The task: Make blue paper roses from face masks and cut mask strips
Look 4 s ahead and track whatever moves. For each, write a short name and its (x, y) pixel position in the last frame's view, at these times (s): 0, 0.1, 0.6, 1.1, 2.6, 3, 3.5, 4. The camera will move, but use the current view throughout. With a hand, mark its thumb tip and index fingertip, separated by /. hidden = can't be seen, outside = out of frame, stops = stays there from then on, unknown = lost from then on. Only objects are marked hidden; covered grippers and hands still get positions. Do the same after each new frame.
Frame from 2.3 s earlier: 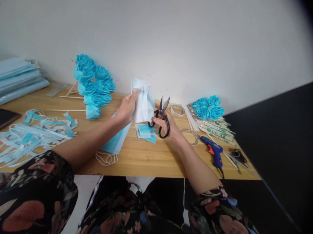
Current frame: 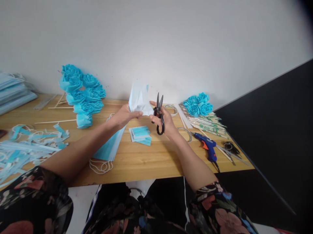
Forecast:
pale blue-white face mask: (140, 100) (139, 99) (142, 101) (151, 107) (149, 105) (144, 104) stops
black-handled scissors: (159, 111) (158, 112) (163, 108) (170, 106) (174, 104) (172, 104) (167, 106) (170, 105)
left hand: (144, 114)/(140, 113) (143, 114)/(139, 112) (146, 117)/(143, 115) (147, 117)/(148, 114) (140, 102)/(140, 106) (132, 98)/(133, 99) (131, 96)/(131, 98) (130, 93)/(125, 102)
right hand: (148, 116)/(149, 103) (149, 116)/(150, 103) (161, 104)/(155, 101) (160, 107)/(161, 99) (164, 105)/(168, 97) (164, 105)/(164, 97) (157, 109)/(160, 101) (160, 108)/(163, 98)

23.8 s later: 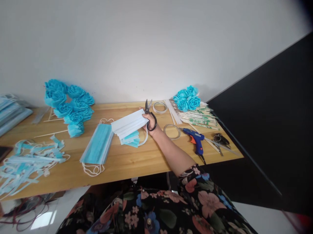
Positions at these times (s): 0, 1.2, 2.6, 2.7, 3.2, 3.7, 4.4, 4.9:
pale blue-white face mask: (130, 123) (133, 118) (115, 108) (114, 109) (106, 109) (115, 112) (119, 114) (126, 118)
black-handled scissors: (148, 112) (154, 111) (145, 105) (145, 106) (146, 107) (141, 109) (143, 112) (150, 105)
right hand: (143, 115)/(139, 107) (149, 110)/(145, 103) (137, 108)/(136, 98) (136, 111)/(136, 99) (145, 104)/(142, 103) (133, 115)/(135, 105) (135, 115)/(137, 106) (143, 108)/(144, 100)

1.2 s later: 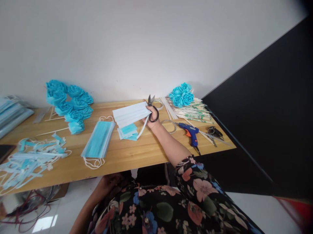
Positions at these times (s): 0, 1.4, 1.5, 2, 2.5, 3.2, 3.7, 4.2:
pale blue-white face mask: (131, 114) (113, 105) (113, 106) (106, 106) (114, 108) (118, 110) (124, 113) (123, 111)
black-handled scissors: (151, 107) (141, 100) (142, 102) (143, 103) (138, 105) (140, 108) (146, 101) (145, 103)
right hand: (146, 106)/(142, 100) (134, 103)/(133, 95) (134, 106)/(134, 96) (142, 100)/(139, 100) (131, 110)/(132, 101) (133, 110)/(135, 102) (140, 103)/(141, 97) (137, 108)/(137, 101)

